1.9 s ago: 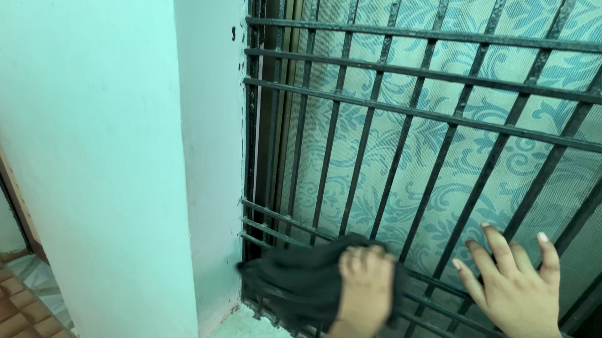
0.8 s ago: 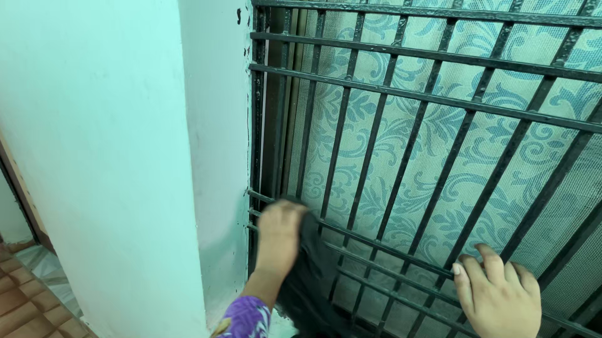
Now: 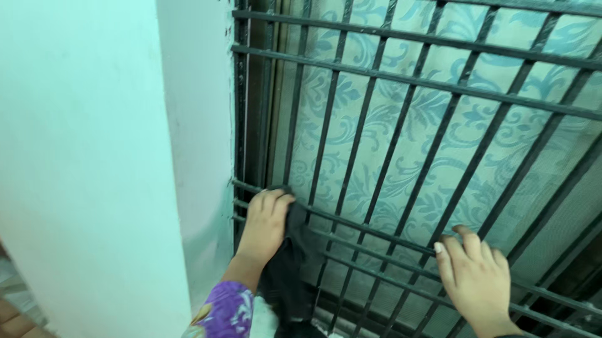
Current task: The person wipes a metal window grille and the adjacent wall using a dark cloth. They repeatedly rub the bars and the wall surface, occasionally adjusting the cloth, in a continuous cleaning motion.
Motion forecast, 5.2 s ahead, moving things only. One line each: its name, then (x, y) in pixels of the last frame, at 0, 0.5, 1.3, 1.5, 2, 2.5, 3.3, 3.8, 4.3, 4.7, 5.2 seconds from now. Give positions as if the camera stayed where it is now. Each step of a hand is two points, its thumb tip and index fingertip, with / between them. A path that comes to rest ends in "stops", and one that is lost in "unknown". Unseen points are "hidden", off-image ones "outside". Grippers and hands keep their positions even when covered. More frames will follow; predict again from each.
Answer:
dark cleaning cloth: (286, 255) (272, 259) (292, 268) (279, 257) (263, 225) (255, 213) (246, 199) (253, 213) (262, 236) (287, 223) (272, 214)
left hand: (281, 214)/(291, 196) (250, 209)/(258, 192) (292, 229)/(302, 211) (276, 214)/(281, 194) (235, 180)/(220, 165) (263, 198)/(250, 174) (235, 173)/(225, 143) (256, 205)/(247, 185) (259, 233)/(262, 217) (290, 206)/(280, 186) (253, 199)/(258, 177)
right hand: (440, 250)/(447, 242) (442, 256)/(447, 245) (432, 264)/(450, 247) (426, 251)/(464, 227) (338, 217)/(354, 198) (337, 214)/(353, 203) (345, 222)/(360, 213) (345, 225)/(359, 214) (348, 227)/(361, 217) (339, 223)/(352, 218) (341, 225)/(351, 218)

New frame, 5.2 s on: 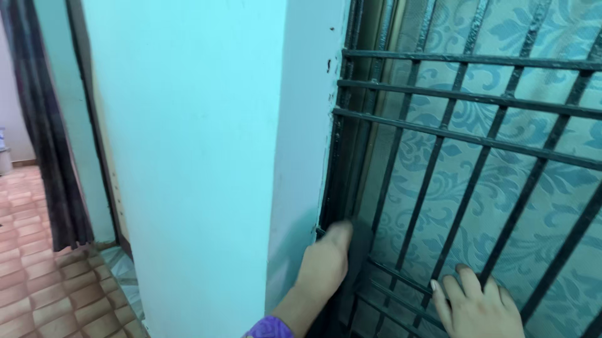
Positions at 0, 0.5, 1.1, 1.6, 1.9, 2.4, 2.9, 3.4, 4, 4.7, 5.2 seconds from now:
dark cleaning cloth: (355, 263) (349, 225) (329, 316) (329, 285) (331, 300) (352, 315) (317, 319) (174, 294) (11, 289) outside outside
left hand: (336, 244)/(343, 222) (348, 199)/(343, 166) (319, 305)/(309, 272) (340, 272)/(327, 250) (341, 281)/(334, 262) (354, 298)/(363, 286) (323, 269)/(329, 255) (98, 226)/(154, 237) outside outside/(71, 302) (115, 320)/(165, 253)
right hand: (435, 288)/(448, 282) (434, 286)/(451, 285) (433, 286)/(450, 285) (428, 286)/(443, 288) (430, 284)/(446, 287) (430, 291)/(444, 292) (431, 291)/(442, 287) (229, 308)/(232, 291) (101, 277)/(117, 284) outside (186, 330)/(208, 285)

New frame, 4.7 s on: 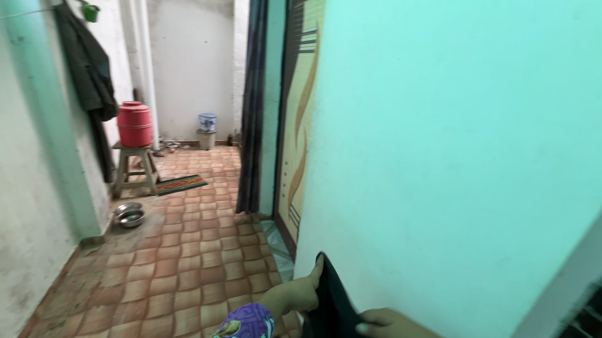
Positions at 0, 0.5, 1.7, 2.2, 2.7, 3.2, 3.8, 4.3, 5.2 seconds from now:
dark cleaning cloth: (331, 305) (395, 318) outside outside outside outside outside outside outside
left hand: (312, 307)/(316, 259) (393, 297)/(439, 254) outside outside outside outside outside outside outside
right hand: (360, 327)/(360, 330) (418, 328)/(431, 292) outside unknown

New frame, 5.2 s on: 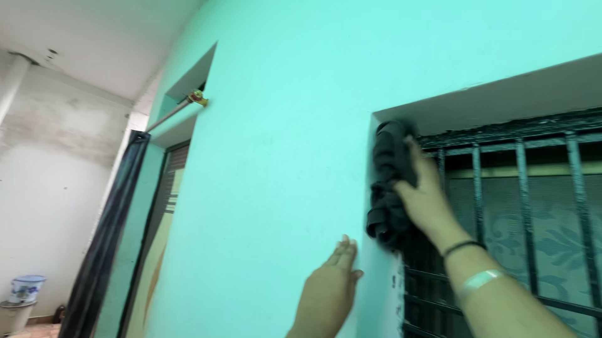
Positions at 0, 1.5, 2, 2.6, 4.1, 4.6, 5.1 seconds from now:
dark cleaning cloth: (393, 186) outside outside outside (487, 266) (496, 194) (508, 266)
left hand: (356, 271)/(350, 242) (334, 275)/(331, 255) (347, 290)/(334, 260) (166, 328)/outside (378, 290)/(379, 246) (436, 326)/(410, 257) (430, 314)/(410, 257)
right hand: (397, 183)/(407, 140) outside/(358, 330) outside outside (444, 286)/(431, 253) (440, 208)/(435, 168) (444, 282)/(430, 238)

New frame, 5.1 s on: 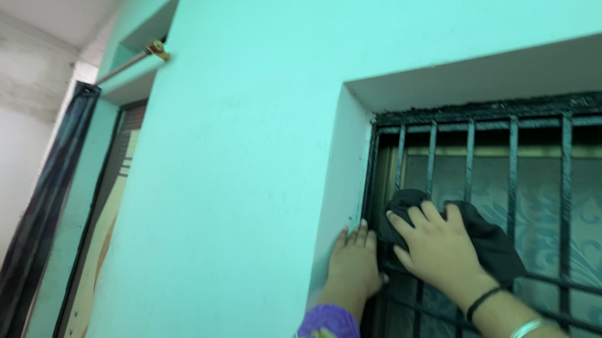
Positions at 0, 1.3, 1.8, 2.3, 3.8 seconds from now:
dark cleaning cloth: (453, 235) (475, 171) (516, 139) (506, 183) outside
left hand: (384, 278)/(371, 229) (389, 275)/(367, 219) (454, 253)/(404, 206) (446, 264)/(405, 233) (447, 243)/(404, 220)
right hand: (399, 249)/(390, 210) (478, 182)/(474, 146) (481, 166)/(487, 127) (479, 196)/(480, 160) (589, 265)/(596, 227)

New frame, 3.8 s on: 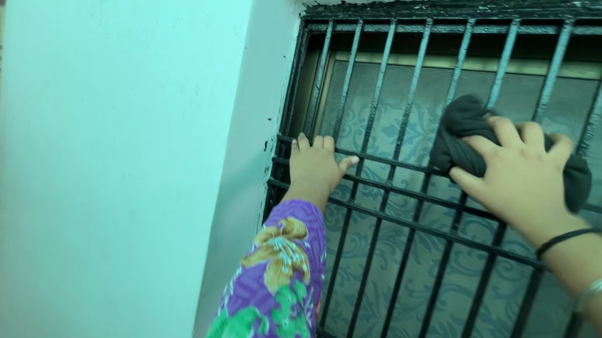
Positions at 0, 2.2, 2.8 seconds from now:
dark cleaning cloth: (499, 152) (591, 161) hidden
left hand: (358, 159)/(325, 138) (457, 163)/(431, 162) (454, 165)/(427, 161)
right hand: (459, 175)/(473, 145) (568, 135)/(589, 103) outside

